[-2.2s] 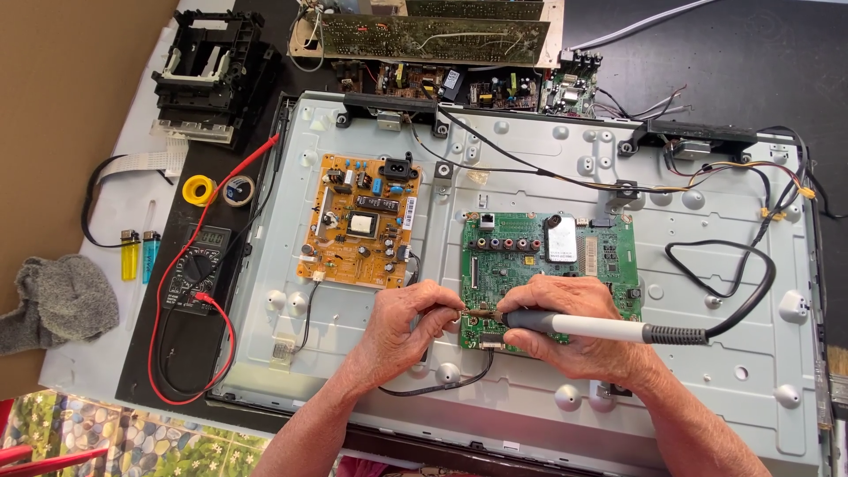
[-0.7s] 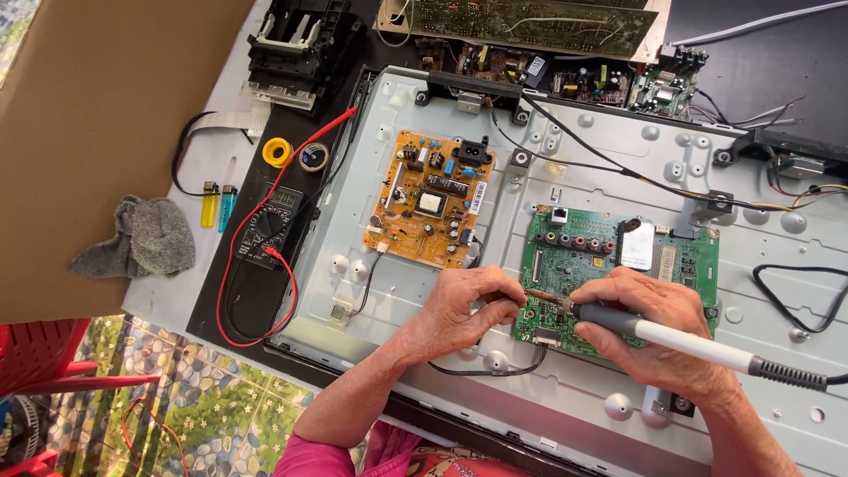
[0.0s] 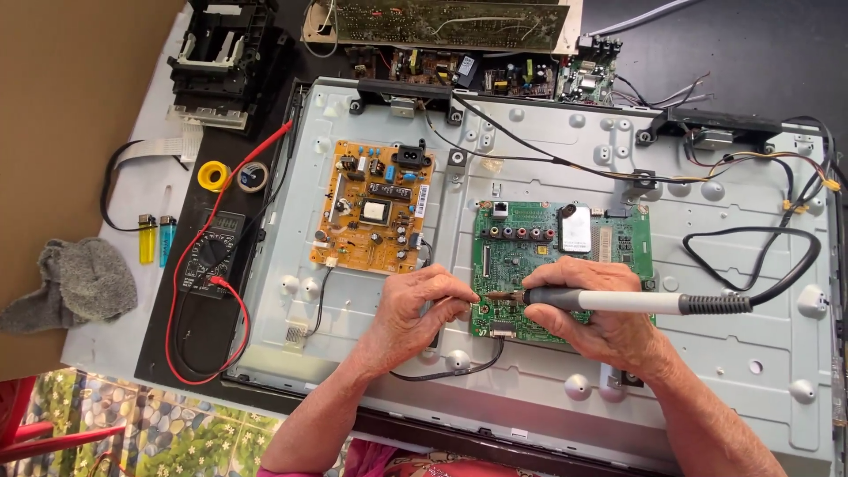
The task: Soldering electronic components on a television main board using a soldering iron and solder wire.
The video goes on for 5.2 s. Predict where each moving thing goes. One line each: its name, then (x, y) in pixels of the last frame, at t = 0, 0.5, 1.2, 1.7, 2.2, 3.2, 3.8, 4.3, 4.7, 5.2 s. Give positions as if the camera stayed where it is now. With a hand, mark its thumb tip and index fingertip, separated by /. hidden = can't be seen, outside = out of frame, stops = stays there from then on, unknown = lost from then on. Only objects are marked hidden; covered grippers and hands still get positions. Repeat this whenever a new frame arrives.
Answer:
white and grey soldering iron: (617, 301) (603, 302) (596, 299) (599, 301) (599, 301) (602, 299) (606, 306) (602, 307) stops
right hand: (527, 302)/(524, 284) (517, 305)/(514, 290) (513, 305)/(511, 285) (516, 309)/(514, 289) (515, 311)/(513, 290) (520, 316)/(518, 288) (523, 315)/(522, 287) (516, 309)/(514, 294) (517, 308)/(513, 292) (517, 318)/(516, 290)

